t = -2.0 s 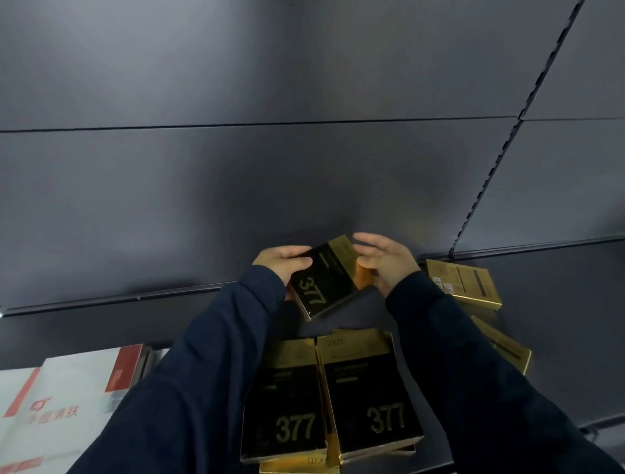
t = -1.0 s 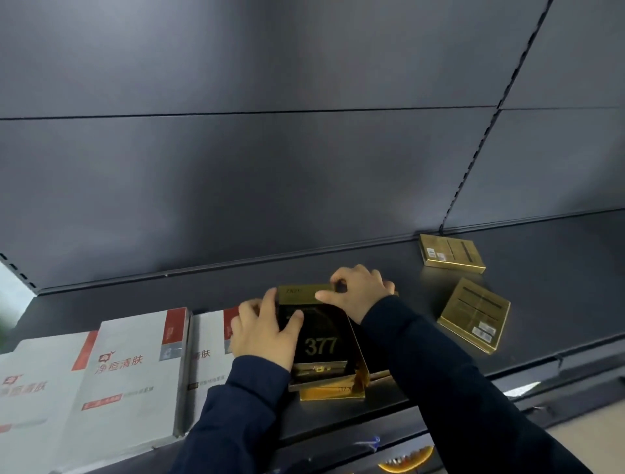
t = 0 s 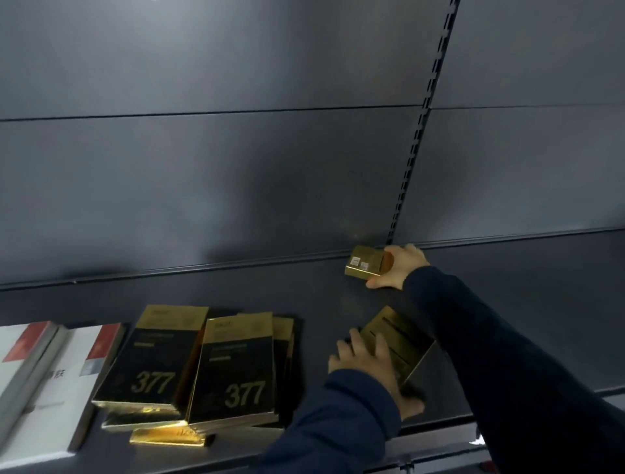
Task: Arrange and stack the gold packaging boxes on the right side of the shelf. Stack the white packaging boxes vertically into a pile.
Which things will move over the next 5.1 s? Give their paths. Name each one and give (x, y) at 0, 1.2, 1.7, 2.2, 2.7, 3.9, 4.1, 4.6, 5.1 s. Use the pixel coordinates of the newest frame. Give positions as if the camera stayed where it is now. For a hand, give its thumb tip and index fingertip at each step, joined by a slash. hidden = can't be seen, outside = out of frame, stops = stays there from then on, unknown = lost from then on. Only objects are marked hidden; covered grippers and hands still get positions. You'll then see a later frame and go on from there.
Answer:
black and gold 377 box: (371, 263) (400, 356) (378, 361) (401, 351) (367, 399) hidden hidden hidden hidden
black and gold 377 box: (395, 342) (315, 369) (344, 347) (347, 358) (325, 386) hidden hidden hidden hidden
pair of white and red boxes: (18, 376) (18, 376) (18, 376) (18, 376) (18, 376) (15, 381) (13, 376) outside outside
left hand: (416, 403)/(379, 330) (359, 410)/(297, 346) (362, 373)/(327, 343) (326, 368)/(313, 348) (294, 427)/(299, 389) outside outside outside outside
right hand: (365, 286)/(382, 254) (383, 327)/(377, 307) (343, 311)/(343, 309) (386, 356)/(379, 305) (317, 328)/(314, 287) outside outside outside outside

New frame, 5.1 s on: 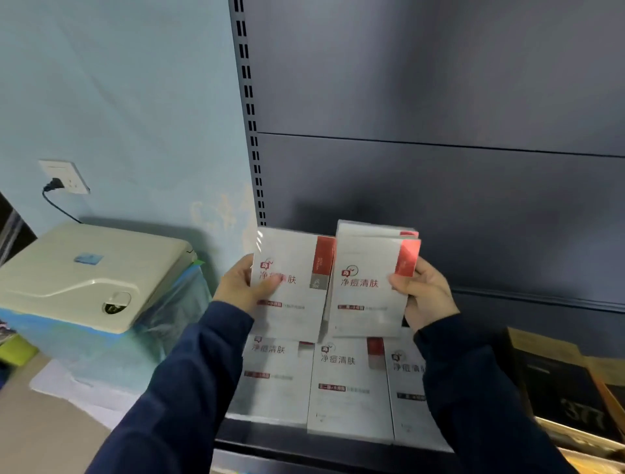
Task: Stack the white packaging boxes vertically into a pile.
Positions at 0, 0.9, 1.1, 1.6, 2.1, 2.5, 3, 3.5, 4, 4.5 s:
pair of white and red boxes: (372, 281) (351, 262) (327, 260) (328, 261) (329, 271) stops
white and red box: (291, 284) (307, 247) (321, 216) (328, 215) stops
white and red box: (271, 381) (271, 381) (271, 381) (271, 381) (271, 381) (277, 365) (274, 363) (344, 380) (354, 456) (300, 289)
white and red box: (350, 389) (350, 389) (350, 389) (350, 389) (350, 389) (350, 389) (350, 389) (350, 389) (354, 460) hidden
white and red box: (415, 391) (415, 391) (415, 391) (415, 391) (415, 391) (420, 387) (431, 402) (404, 377) (355, 388) (341, 326)
left hand: (279, 278)/(278, 266) (293, 238)/(294, 230) (293, 235)/(316, 247) (287, 234)/(307, 243) (270, 321)/(268, 318) (269, 372)/(260, 361) (248, 354)/(246, 330) (324, 370)/(333, 354) (326, 346)/(333, 359) (335, 318)/(314, 283)
right hand: (385, 280)/(385, 258) (364, 265)/(366, 247) (340, 262)/(358, 240) (360, 240)/(338, 246) (380, 309)/(400, 299) (402, 365)/(436, 341) (446, 363)/(458, 342) (429, 340)/(426, 330) (397, 342)/(364, 363) (343, 319)/(356, 289)

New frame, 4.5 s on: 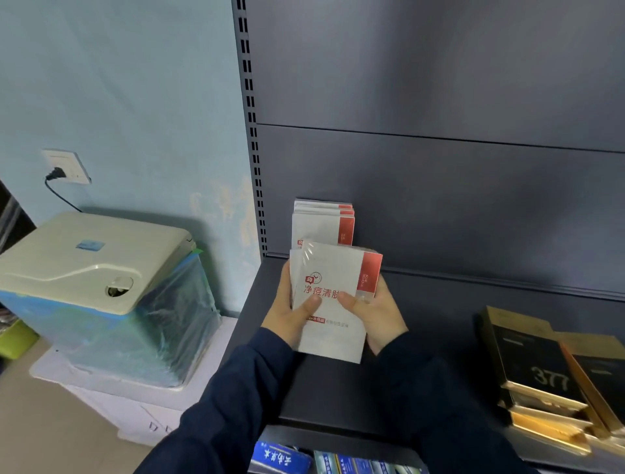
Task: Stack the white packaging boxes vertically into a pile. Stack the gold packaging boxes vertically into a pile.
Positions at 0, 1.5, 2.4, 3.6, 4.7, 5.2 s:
black and gold 377 box: (532, 357) (532, 357) (519, 343) (413, 286) (419, 239) (419, 236)
black and gold 377 box: (542, 403) (542, 403) (542, 403) (470, 258) (425, 277) (422, 273)
black and gold 377 box: (547, 416) (547, 416) hidden hidden (422, 248) (420, 243)
white and red box: (296, 269) (322, 224) stops
white and red box: (334, 302) (314, 275) stops
left hand: (328, 295)/(309, 264) (389, 291)/(408, 290) (532, 352)/(520, 351) (411, 272)/(408, 271) (409, 249)/(399, 247) (387, 246)/(389, 254)
right hand: (336, 295)/(348, 270) (396, 248)/(428, 239) (579, 322)/(587, 306) (481, 270)/(481, 268) (466, 294)/(459, 260) (455, 246)/(421, 264)

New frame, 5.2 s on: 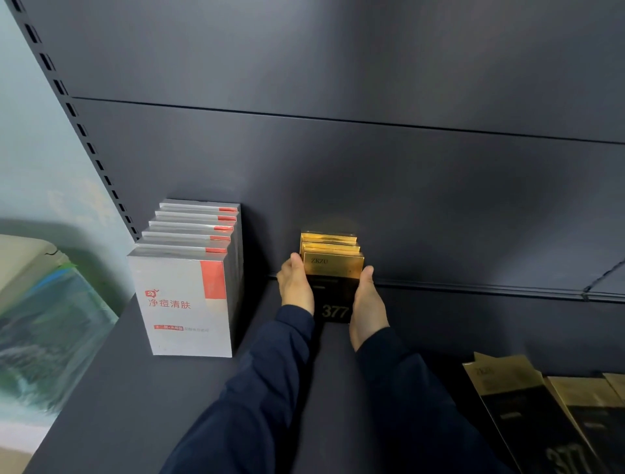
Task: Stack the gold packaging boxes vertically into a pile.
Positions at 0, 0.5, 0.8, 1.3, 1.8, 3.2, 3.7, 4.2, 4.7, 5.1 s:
black and gold 377 box: (332, 286) (348, 279) stops
black and gold 377 box: (447, 448) (447, 448) (447, 448) (447, 448) (447, 448) (447, 448) (447, 448) (447, 448) (491, 463) outside
black and gold 377 box: (527, 415) (527, 415) (527, 415) (583, 431) outside (491, 420) (352, 340) (405, 365) stops
black and gold 377 box: hidden hidden hidden (508, 435) (508, 428) (345, 317) (338, 271) (347, 278) stops
black and gold 377 box: hidden hidden hidden hidden (519, 412) (519, 412) (519, 412) (519, 412) (528, 421) (536, 382)
left hand: (290, 255)/(300, 261) (328, 301)/(311, 281) (458, 410)/(456, 396) (510, 440)/(463, 393) (476, 433)/(481, 415) (311, 318)/(306, 303) (304, 325)/(302, 301) (415, 419)/(396, 381) (460, 445)/(414, 393) (454, 424)/(420, 374)
right hand: (365, 256)/(336, 272) (422, 251)/(419, 249) (540, 364)/(555, 365) (570, 417)/(558, 413) outside (462, 377)/(455, 368) (350, 325)/(360, 313) (476, 347)/(486, 334) (539, 439)/(552, 448) (559, 405)/(566, 415)

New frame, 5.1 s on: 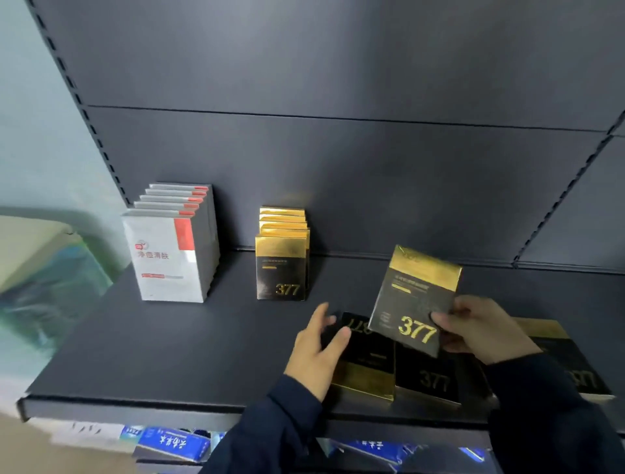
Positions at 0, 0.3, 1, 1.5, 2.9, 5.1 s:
black and gold 377 box: (365, 357) (365, 357) (365, 357) (374, 349) (290, 293) (273, 286)
black and gold 377 box: (415, 299) (296, 281) (278, 246) stops
black and gold 377 box: (428, 376) (428, 376) (428, 376) (426, 354) (265, 292) (273, 257)
left hand: (348, 327)/(333, 299) (275, 302)/(277, 279) (299, 321)/(282, 293) (360, 346)/(355, 318) (290, 257)/(292, 242) (288, 302)/(299, 295)
right hand: (430, 314)/(433, 320) (309, 295)/(313, 287) (379, 291)/(389, 292) (430, 341)/(442, 326) (289, 266)/(290, 260) (398, 283)/(398, 279)

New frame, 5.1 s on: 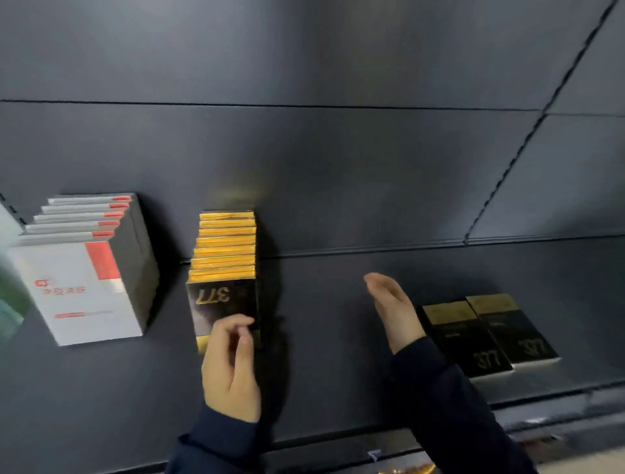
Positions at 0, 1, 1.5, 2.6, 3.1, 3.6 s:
black and gold 377 box: (225, 313) (225, 313) (225, 313) (225, 313) (230, 300) (234, 290)
black and gold 377 box: (222, 274) (222, 274) (222, 274) (222, 274) (229, 275) (234, 276)
black and gold 377 box: (513, 329) (465, 321) (404, 298) (220, 344) (225, 345) (228, 345)
black and gold 377 box: (467, 339) (413, 326) (342, 319) (223, 300) (230, 301) (236, 302)
left hand: (243, 331)/(256, 319) (406, 311)/(412, 312) (316, 308)/(327, 298) (178, 320)/(206, 300) unknown
right hand: (362, 282)/(361, 277) (481, 319)/(474, 327) (443, 300)/(414, 301) (236, 349)/(251, 308) unknown

